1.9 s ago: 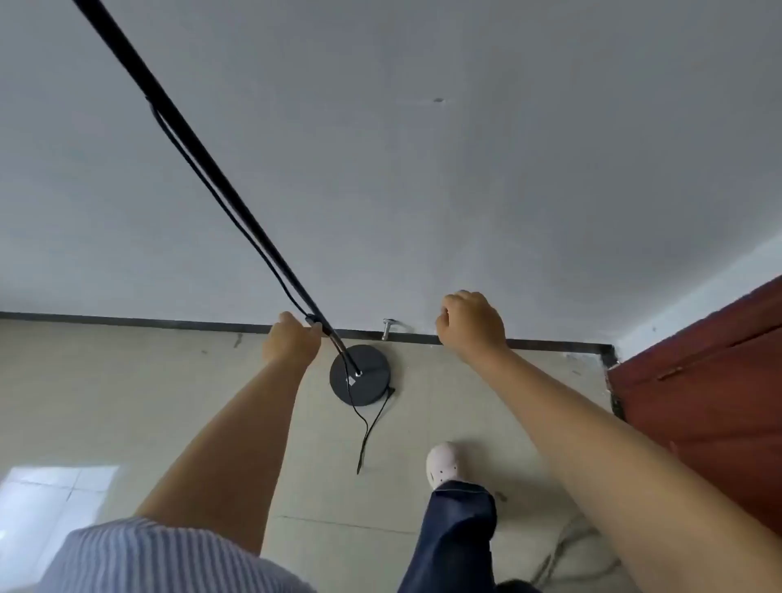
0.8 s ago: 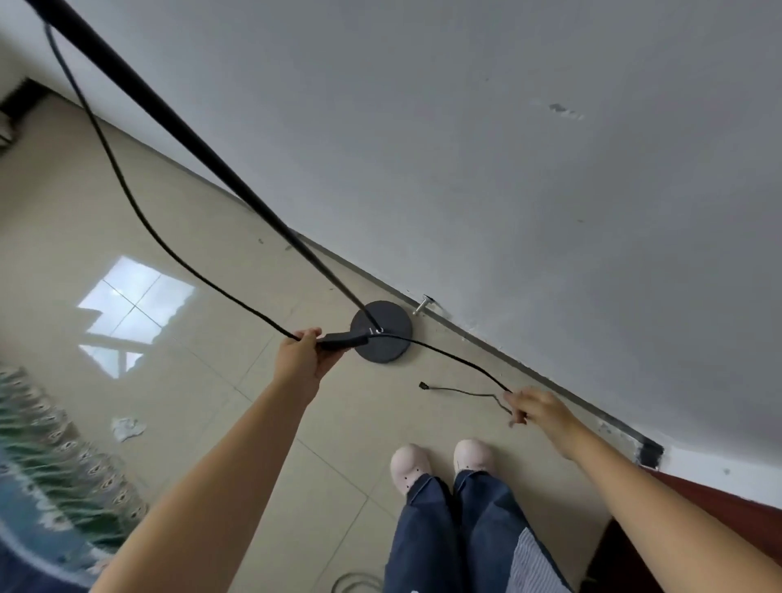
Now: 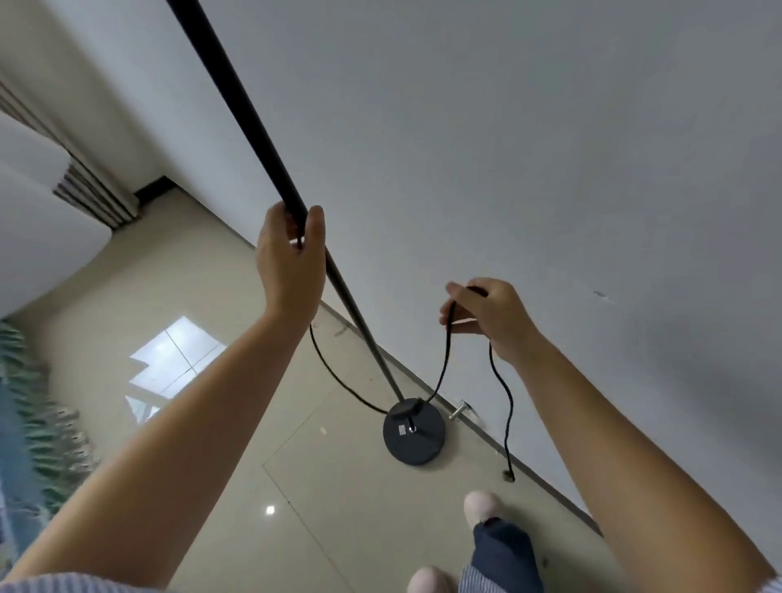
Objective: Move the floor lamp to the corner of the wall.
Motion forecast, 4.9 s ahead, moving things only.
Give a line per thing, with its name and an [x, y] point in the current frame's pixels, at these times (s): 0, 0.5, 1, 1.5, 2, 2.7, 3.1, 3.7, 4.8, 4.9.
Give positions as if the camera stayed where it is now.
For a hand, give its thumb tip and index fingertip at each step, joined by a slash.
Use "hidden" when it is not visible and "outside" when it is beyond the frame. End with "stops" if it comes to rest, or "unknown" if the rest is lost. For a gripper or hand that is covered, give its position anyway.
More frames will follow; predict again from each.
black floor lamp: [305, 226] [262, 251] [200, 296] outside outside outside outside outside outside outside
black power cord with inline switch and plug: [406, 412] [315, 328] [287, 393] [168, 410] [50, 366] [6, 249] outside outside outside outside
left hand: [307, 208]/[309, 207] [230, 210]/[246, 218] [124, 235]/[124, 235] outside outside outside outside outside outside outside
right hand: [446, 284]/[454, 306] [341, 318]/[328, 311] [249, 347]/[273, 347] [110, 353]/[132, 356] [11, 316]/[18, 319] outside outside outside outside [3, 64]/[2, 66]

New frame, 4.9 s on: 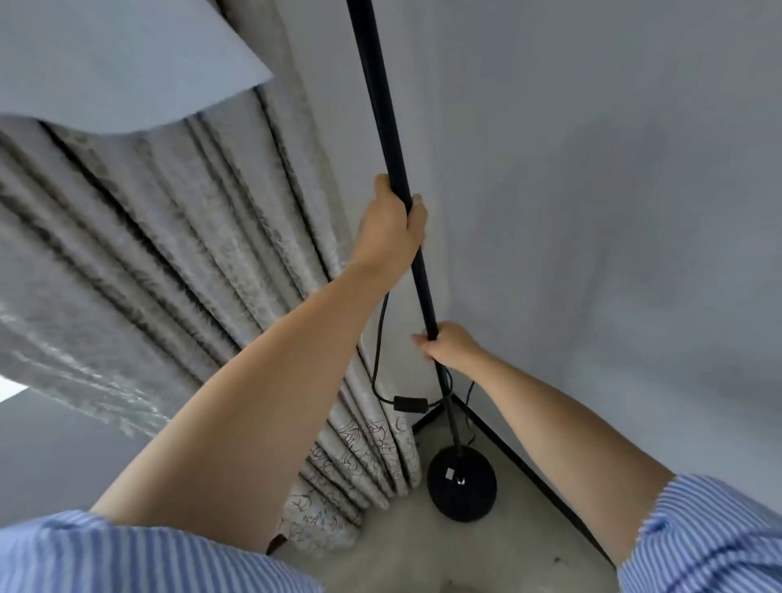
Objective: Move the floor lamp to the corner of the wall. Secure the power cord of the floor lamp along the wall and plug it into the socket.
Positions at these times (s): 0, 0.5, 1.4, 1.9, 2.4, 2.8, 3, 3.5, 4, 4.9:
black floor lamp: [422, 281] [423, 259] [439, 273] stops
black power cord with inline switch and plug: [411, 405] [423, 355] [446, 458] outside outside outside [533, 590] [577, 498] [547, 417] [525, 400]
left hand: [414, 193]/[407, 185] [418, 199]/[401, 189] [416, 441]/[433, 404] [434, 535]/[459, 498] [494, 578]/[523, 547] outside outside/[488, 574] [572, 504]/[569, 487] [529, 410]/[530, 403] [509, 387]/[507, 394]
right hand: [410, 334]/[424, 356] [412, 303]/[422, 310] [531, 541]/[514, 526] outside outside outside outside [699, 546]/[675, 557] [599, 436]/[593, 440] [546, 407]/[551, 411]

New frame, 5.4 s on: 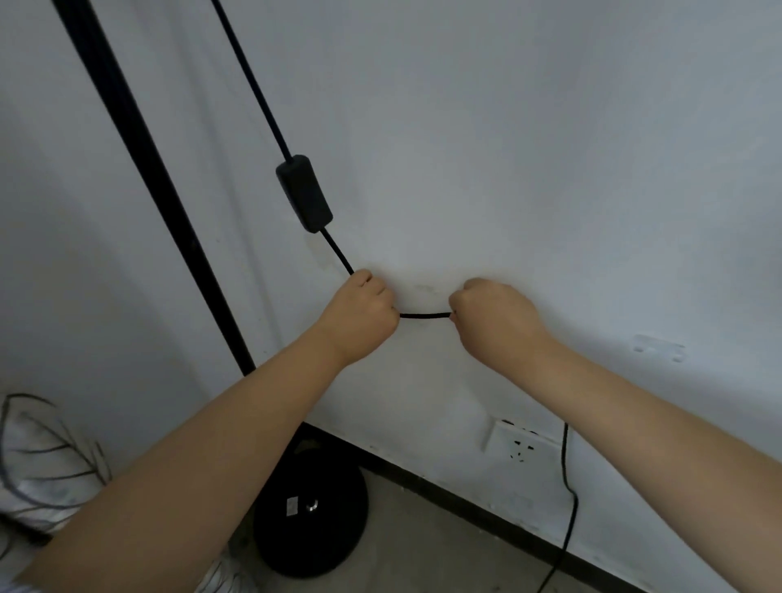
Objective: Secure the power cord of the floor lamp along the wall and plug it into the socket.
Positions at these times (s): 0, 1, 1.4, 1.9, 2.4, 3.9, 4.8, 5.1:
black power cord with inline switch and plug: [409, 315] [449, 335] [506, 350] [509, 336] [526, 332] [574, 341] [545, 324] [577, 346]
left hand: [346, 342]/[364, 350] [437, 352]/[453, 354] [546, 372]/[545, 373] [568, 364]/[580, 361] [612, 347]/[639, 332] [725, 421]/[676, 440] [561, 410]/[629, 392] [564, 423]/[651, 426]
right hand: [465, 308]/[464, 319] [536, 407]/[551, 444] [663, 397]/[654, 401] [688, 325]/[694, 344] [707, 322]/[715, 337] [733, 503]/[730, 517] [728, 524]/[712, 518] [701, 548]/[682, 554]

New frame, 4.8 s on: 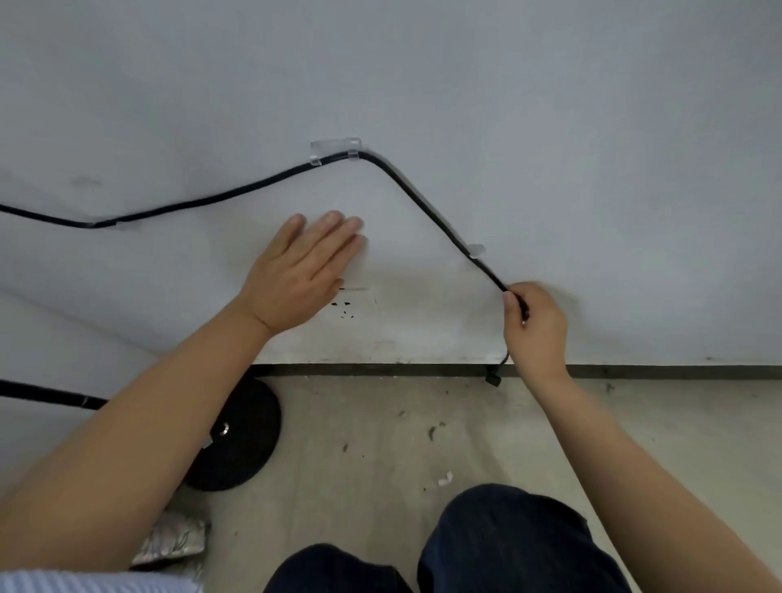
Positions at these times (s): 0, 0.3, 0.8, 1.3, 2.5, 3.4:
black power cord with inline switch and plug: [305, 168] [357, 180] [359, 120] [497, 255] [488, 263] [496, 255]
left hand: [337, 259]/[364, 215] [351, 269]/[392, 242] [328, 317]/[351, 303] [375, 375]/[383, 381] [356, 367]/[360, 362] [350, 359]/[349, 349]
right hand: [510, 295]/[500, 296] [497, 323]/[487, 334] [415, 315]/[407, 323] [388, 346]/[388, 359] [406, 339]/[411, 340] [439, 344]/[443, 352]

